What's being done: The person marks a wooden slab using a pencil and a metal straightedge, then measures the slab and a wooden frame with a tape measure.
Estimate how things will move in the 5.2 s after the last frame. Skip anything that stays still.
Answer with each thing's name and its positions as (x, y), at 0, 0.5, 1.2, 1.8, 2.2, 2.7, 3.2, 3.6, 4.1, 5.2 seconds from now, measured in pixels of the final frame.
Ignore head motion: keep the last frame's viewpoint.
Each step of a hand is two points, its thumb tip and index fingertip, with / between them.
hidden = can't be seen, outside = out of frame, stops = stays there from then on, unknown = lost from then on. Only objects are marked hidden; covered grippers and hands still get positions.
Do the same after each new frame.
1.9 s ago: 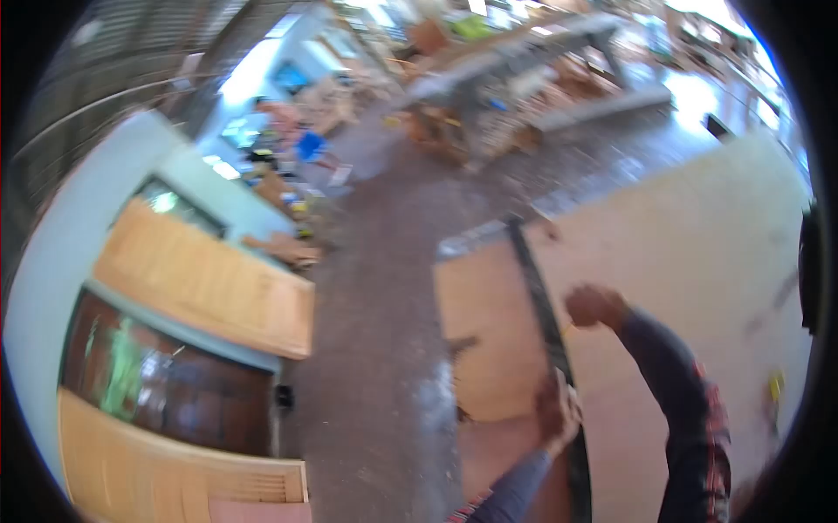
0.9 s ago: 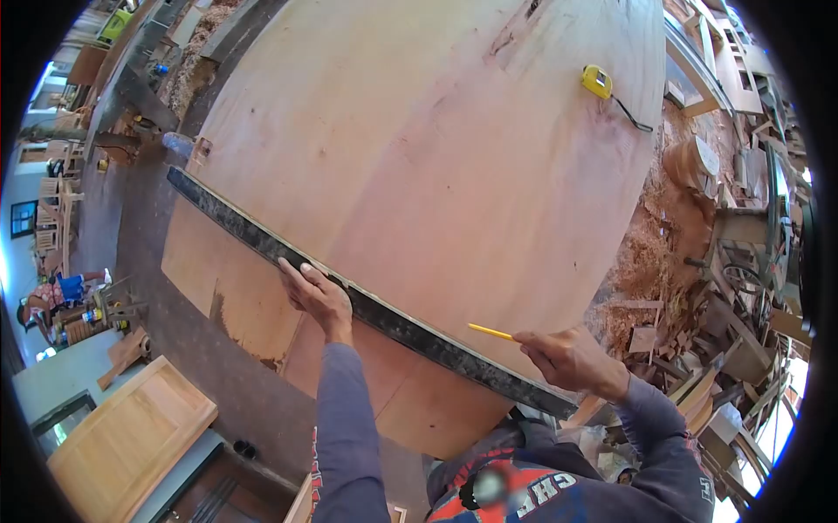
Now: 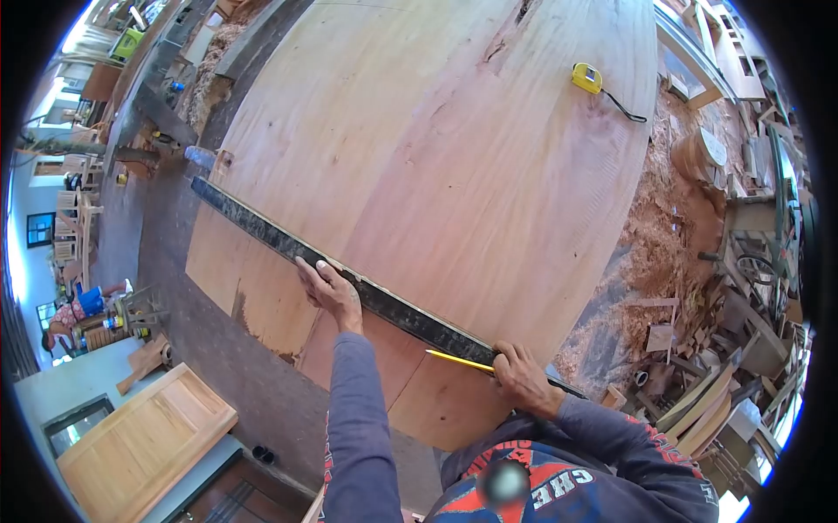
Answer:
yellow pencil: (461, 361) (457, 363) (415, 281) (398, 288) (251, 199) (223, 193) (307, 239) (420, 296) (432, 312) hidden
long black metal straightedge: (372, 297) (371, 297) (367, 294) (359, 287) (335, 270) (308, 255) (323, 264) (361, 288) (372, 295) (339, 303)
left hand: (321, 262)/(297, 258) (320, 262)/(296, 258) (321, 262)/(296, 258) (322, 262)/(298, 259) (321, 262)/(297, 260) (321, 263)/(297, 260) (321, 263)/(297, 260) (320, 262)/(296, 259) (320, 262)/(297, 259) (296, 290)/(263, 290)
right hand: (497, 377)/(501, 364) (496, 376)/(498, 364) (445, 297)/(438, 288) (439, 298)/(425, 289) (270, 201)/(270, 201) (238, 196)/(239, 195) (256, 211)/(255, 210) (468, 309)/(447, 299) (473, 333)/(457, 319) (608, 469)/(610, 466)

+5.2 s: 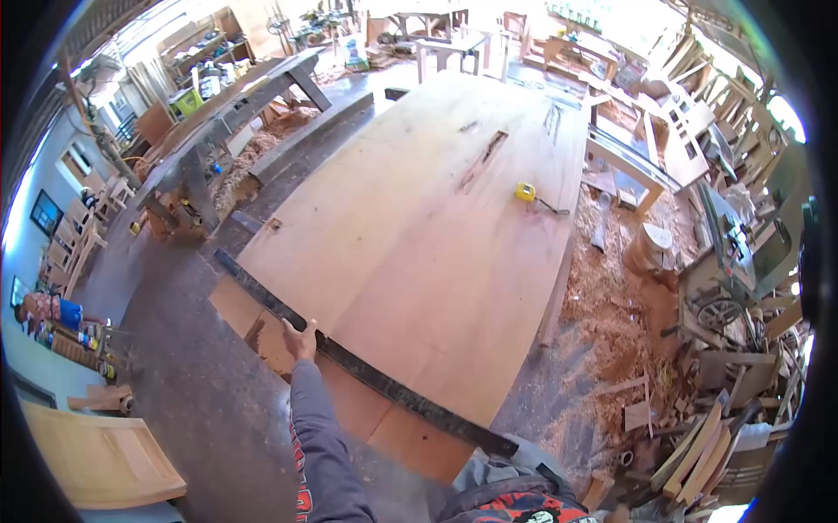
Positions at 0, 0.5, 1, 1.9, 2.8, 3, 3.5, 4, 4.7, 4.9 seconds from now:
yellow pencil: hidden hidden hidden hidden hidden hidden hidden hidden (453, 25) (431, 33)
long black metal straightedge: (338, 354) (335, 366) (284, 421) stops
yellow tape measure: (525, 192) (525, 192) (525, 192) (607, 206) (590, 114) (575, 92) (560, 95) (533, 68) (460, 42) (439, 50)
left hand: (314, 320)/(284, 319) (400, 392)/(364, 385) (434, 334)/(418, 322) (612, 201)/(608, 198) (586, 113)/(587, 116) (570, 90)/(570, 91) (560, 92)/(558, 95) (597, 143)/(596, 144) (593, 142)/(592, 147) (593, 146)/(595, 152)
right hand: (605, 503)/(607, 503) (628, 430)/(625, 432) (661, 419)/(659, 422) (659, 254)/(658, 258) (596, 107)/(589, 103) (581, 96)/(573, 90) (565, 94)/(557, 97) (539, 67)/(533, 66) (464, 39)/(461, 38) (445, 46)/(442, 46)

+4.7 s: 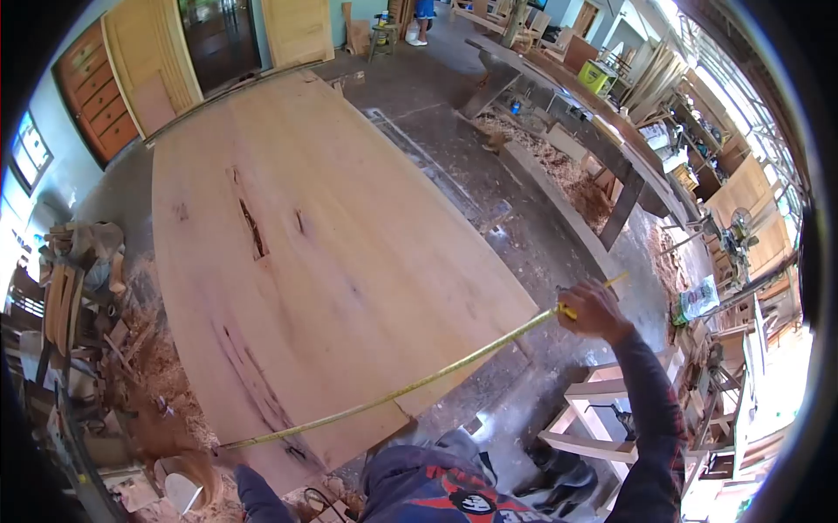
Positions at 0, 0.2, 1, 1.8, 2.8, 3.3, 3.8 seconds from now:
yellow pencil: (613, 280) (579, 222) (539, 213) (547, 224) (556, 231) stops
yellow tape measure: (567, 310) (541, 257) (518, 245) (523, 254) (524, 249) stops
left hand: (214, 441)/(217, 440) (213, 440)/(213, 440) (292, 447)/(282, 458) (304, 406)/(278, 416) (223, 451)/(219, 459) (220, 432)/(219, 434) (258, 363)/(257, 364)
right hand: (563, 312)/(567, 304) (539, 258)/(542, 253) (519, 243)/(520, 243) (523, 253)/(526, 253) stops

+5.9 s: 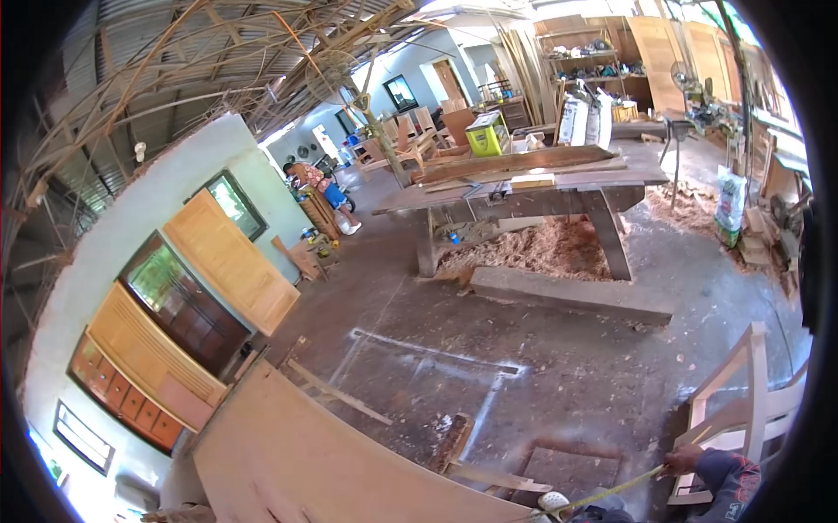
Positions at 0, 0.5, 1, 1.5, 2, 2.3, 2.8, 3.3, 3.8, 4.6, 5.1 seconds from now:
yellow pencil: hidden (715, 453) (689, 438) (686, 347) (650, 300) (626, 263) hidden hidden hidden hidden hidden
yellow tape measure: hidden (678, 486) (663, 465) (667, 362) (622, 309) (603, 277) (576, 254) (615, 225) (644, 201) (663, 201) (703, 187)

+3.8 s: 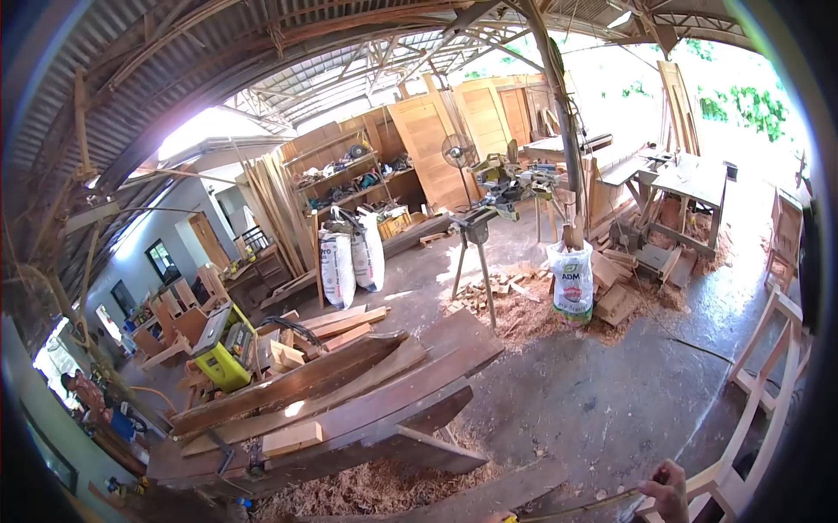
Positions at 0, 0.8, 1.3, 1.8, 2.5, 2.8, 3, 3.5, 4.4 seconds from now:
yellow tape measure: (508, 518) (536, 463) (619, 410) (718, 376) (730, 309) (747, 299) (765, 291) (767, 288) (770, 285)
left hand: outside/(520, 510) (541, 475)/(542, 468) (585, 431)/(579, 433) (696, 396)/(688, 396) (733, 314)/(725, 315) (753, 300)/(748, 303) (772, 292)/(768, 297) unknown
right hand: (640, 486)/(647, 486) (582, 462)/(591, 462) unknown

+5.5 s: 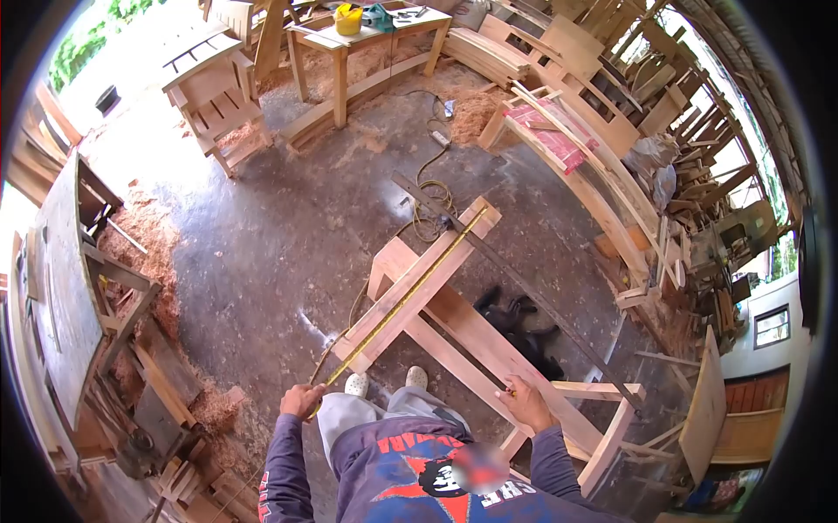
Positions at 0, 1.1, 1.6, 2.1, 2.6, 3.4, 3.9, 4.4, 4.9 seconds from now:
yellow pencil: hidden hidden hidden hidden (615, 413) outside outside outside hidden
yellow tape measure: (312, 407) (538, 505) (610, 453) (608, 362) (621, 387) outside outside outside outside
long metal bar clamp: (534, 295) (534, 295) (548, 342) (542, 370) (540, 401) (473, 521) outside outside outside
left hand: (322, 385)/(317, 399) (543, 494)/(532, 504) (553, 342)/(555, 349) (585, 303)/(583, 308) (610, 315)/(608, 319) (610, 480)/(606, 480) outside outside outside
right hand: (499, 394)/(508, 379) (534, 508)/(548, 499) (608, 451)/(606, 448) (611, 351)/(605, 355) (622, 384)/(615, 391) outside outside outside outside

